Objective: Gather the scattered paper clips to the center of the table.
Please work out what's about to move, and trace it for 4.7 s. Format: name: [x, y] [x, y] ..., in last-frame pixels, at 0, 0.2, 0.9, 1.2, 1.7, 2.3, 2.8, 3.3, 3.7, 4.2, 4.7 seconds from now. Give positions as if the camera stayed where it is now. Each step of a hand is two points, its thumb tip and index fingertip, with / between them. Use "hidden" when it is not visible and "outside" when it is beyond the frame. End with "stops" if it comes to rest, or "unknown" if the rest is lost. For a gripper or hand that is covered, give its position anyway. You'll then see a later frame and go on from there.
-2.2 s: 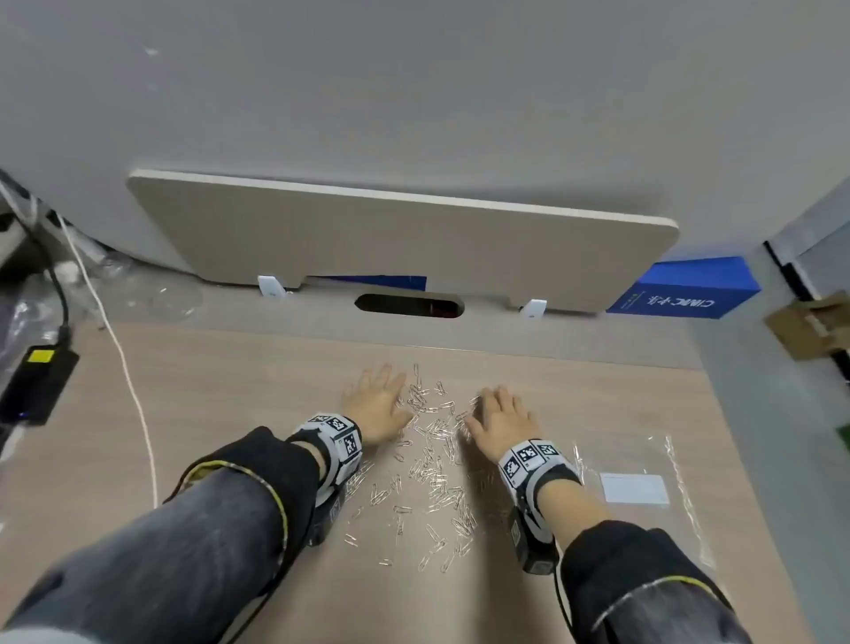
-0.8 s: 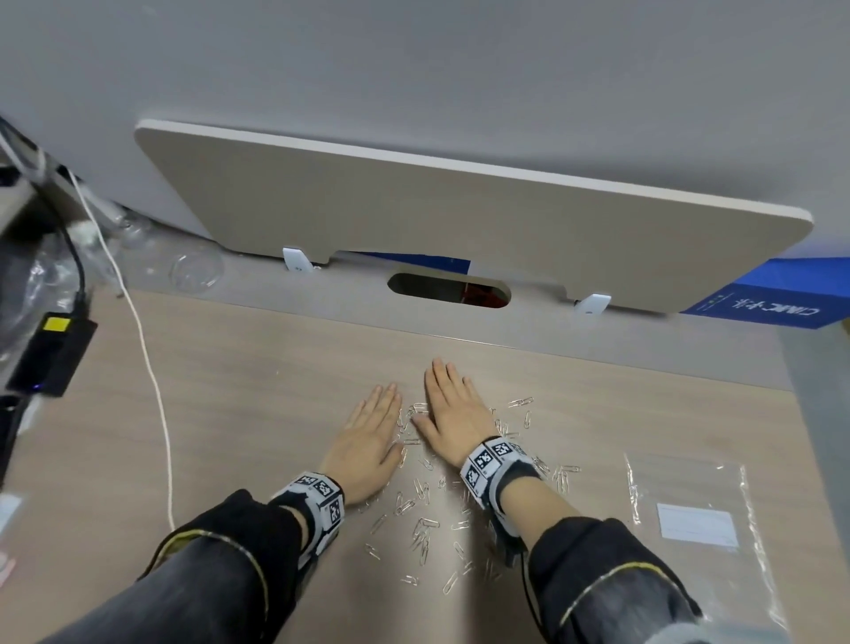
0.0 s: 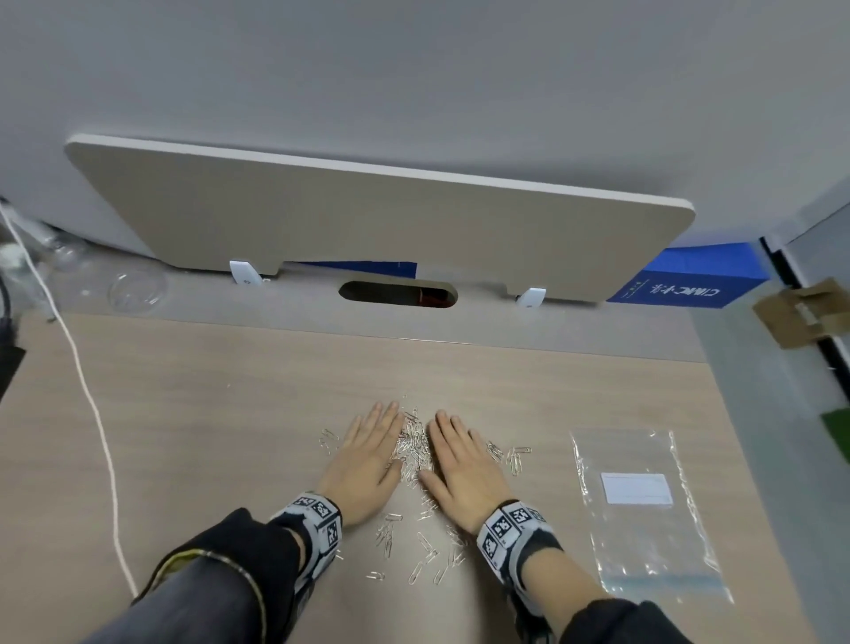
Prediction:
pile of silver paper clips: [416, 471] [426, 473] [375, 491] [393, 482] [401, 488] [404, 503] [401, 505] [406, 498] [410, 497] [416, 493] [412, 488]
left hand: [401, 457]/[402, 409] [371, 449]/[348, 407] [353, 483]/[344, 429] [372, 506]/[377, 444] [345, 486]/[353, 455] [328, 496]/[339, 501] [359, 543]/[373, 563] [330, 565]/[350, 588] [372, 535]/[393, 547] [359, 472]/[369, 459] [367, 469]/[376, 456]
right hand: [423, 467]/[436, 418] [490, 449]/[520, 419] [377, 447]/[393, 399] [394, 486]/[405, 435] [453, 497]/[462, 466] [476, 544]/[464, 524] [432, 569]/[418, 551] [407, 555]/[377, 549] [508, 541]/[493, 523] [495, 509]/[484, 489] [474, 458]/[459, 440]

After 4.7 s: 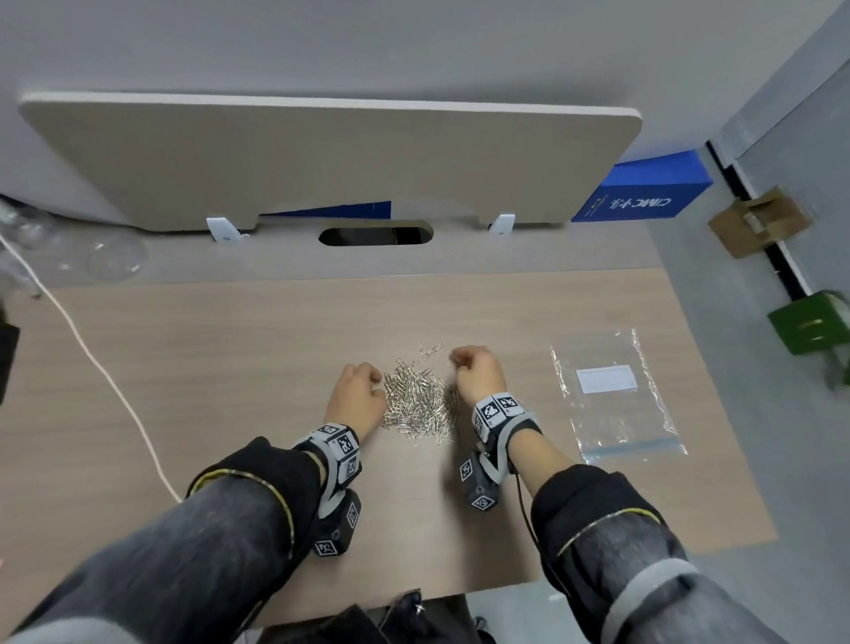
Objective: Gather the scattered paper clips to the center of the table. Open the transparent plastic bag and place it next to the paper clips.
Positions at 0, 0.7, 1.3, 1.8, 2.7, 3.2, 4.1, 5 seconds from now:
pile of silver paper clips: [416, 400] [415, 398] [417, 402] [433, 411] stops
transparent zip plastic bag: [615, 394] [615, 394] [615, 394] [615, 394] [618, 395] [612, 381] [507, 315] [304, 351]
left hand: [373, 391]/[380, 380] [380, 386]/[381, 362] [391, 390]/[397, 370] [392, 400]/[388, 384] [509, 386]/[516, 386] [549, 387]/[547, 371] [487, 301]/[491, 293] [275, 325]/[286, 332]
right hand: [466, 370]/[451, 358] [447, 365]/[431, 352] [442, 387]/[425, 363] [482, 403]/[478, 393] [611, 455]/[614, 426] [579, 401]/[574, 406] [537, 303]/[551, 271] [334, 356]/[334, 366]

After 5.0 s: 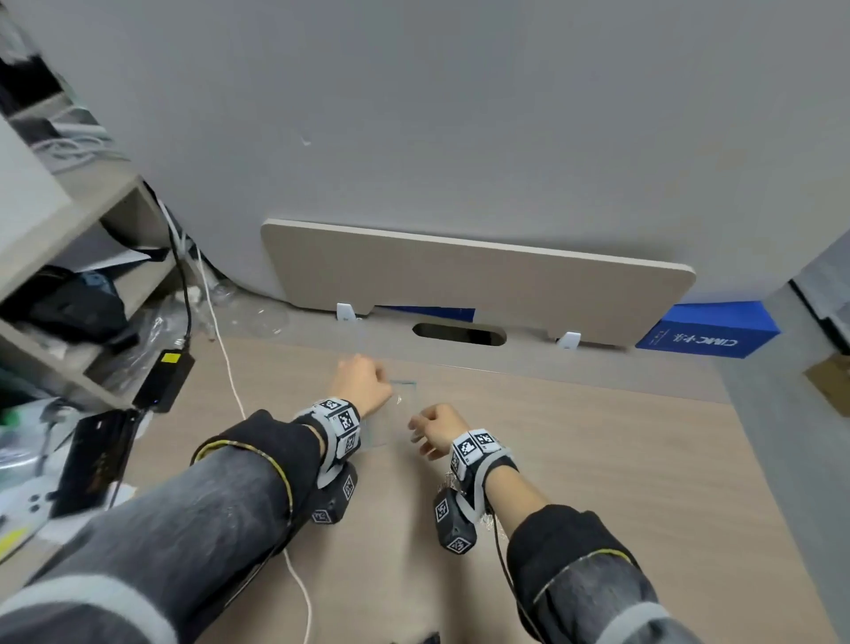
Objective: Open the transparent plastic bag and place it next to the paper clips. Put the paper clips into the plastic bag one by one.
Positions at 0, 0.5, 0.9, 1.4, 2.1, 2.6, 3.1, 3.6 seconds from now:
pile of silver paper clips: [487, 520] [487, 520] [460, 476] [462, 472] [474, 483] [494, 477] [465, 482] [464, 480]
transparent zip plastic bag: [390, 413] [406, 457] [408, 456] [410, 456] [414, 458] [409, 455] [406, 460] [392, 455]
left hand: [378, 387]/[384, 393] [408, 444]/[410, 448] [403, 461]/[410, 443] [407, 473]/[416, 455] [419, 468]/[420, 459] [411, 476]/[423, 449] [395, 473]/[404, 452] [383, 472]/[391, 446]
right hand: [414, 421]/[411, 430] [514, 466]/[514, 467] [443, 494]/[474, 454] [478, 480]/[480, 469] [488, 453]/[492, 449] [432, 458]/[423, 451] [482, 469]/[474, 447] [456, 486]/[451, 453]

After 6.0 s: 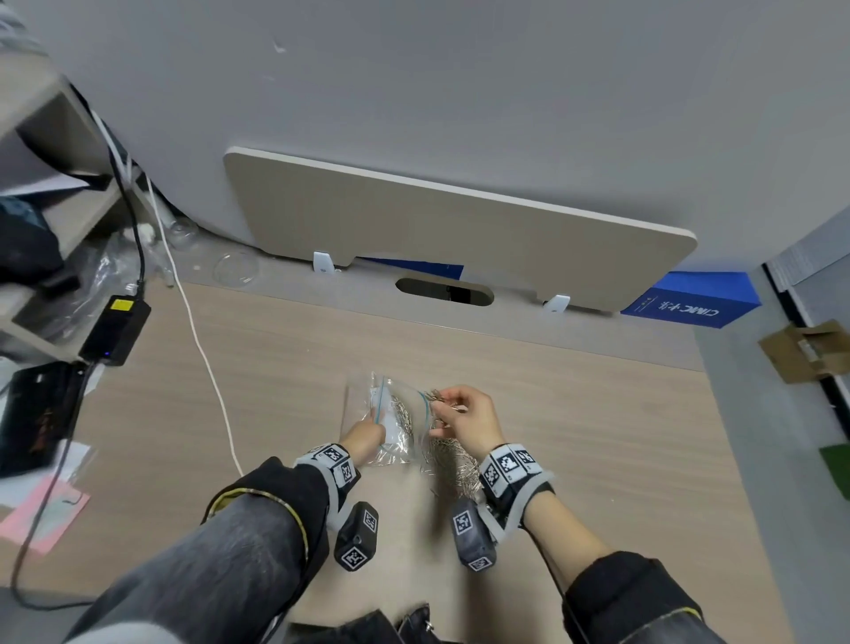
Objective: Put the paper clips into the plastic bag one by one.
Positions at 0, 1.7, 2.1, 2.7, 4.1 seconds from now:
pile of silver paper clips: [449, 465] [473, 444] [473, 447] [473, 447] [460, 441]
left hand: [378, 440]/[378, 430] [374, 435]/[379, 432] [374, 430]/[374, 433] [375, 444]/[367, 437] [382, 444]/[376, 411]
right hand: [435, 406]/[437, 401] [441, 494]/[425, 451] [450, 493]/[429, 497] [445, 492]/[423, 495] [457, 457]/[482, 442]

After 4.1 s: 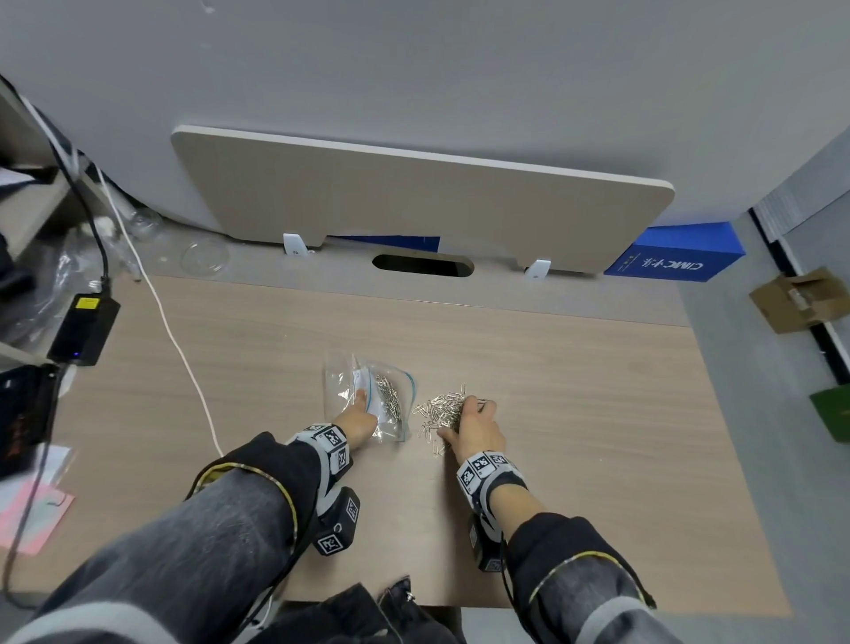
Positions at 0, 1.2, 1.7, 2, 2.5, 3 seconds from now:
pile of silver paper clips: [444, 414] [468, 408] [440, 414] [474, 403] [445, 427] [441, 420]
right hand: [442, 430]/[468, 413] [392, 384]/[390, 391] [466, 403]/[465, 383] [418, 422]/[415, 396] [459, 419]/[458, 393] [463, 432]/[452, 419]

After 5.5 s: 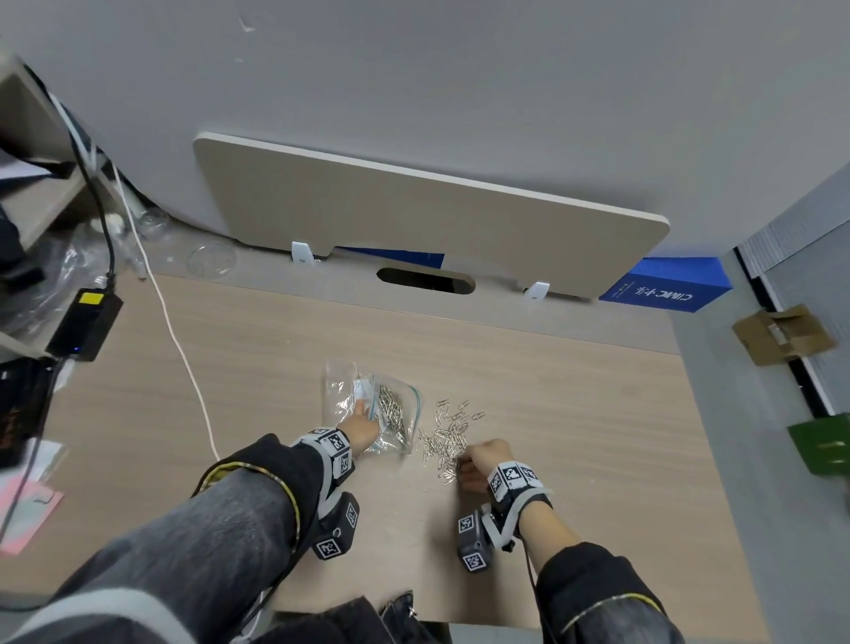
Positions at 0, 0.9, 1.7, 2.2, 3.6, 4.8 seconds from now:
pile of silver paper clips: [448, 436] [445, 426] [437, 420] [442, 422] [436, 416] [465, 411]
left hand: [372, 421]/[361, 408] [370, 424]/[362, 396] [360, 424]/[356, 422] [370, 423]/[356, 407] [363, 421]/[360, 418] [356, 435]/[359, 436]
right hand: [464, 465]/[462, 466] [472, 434]/[486, 430] [453, 432]/[454, 421] [459, 434]/[456, 431] [456, 423]/[459, 392] [461, 466]/[440, 426]

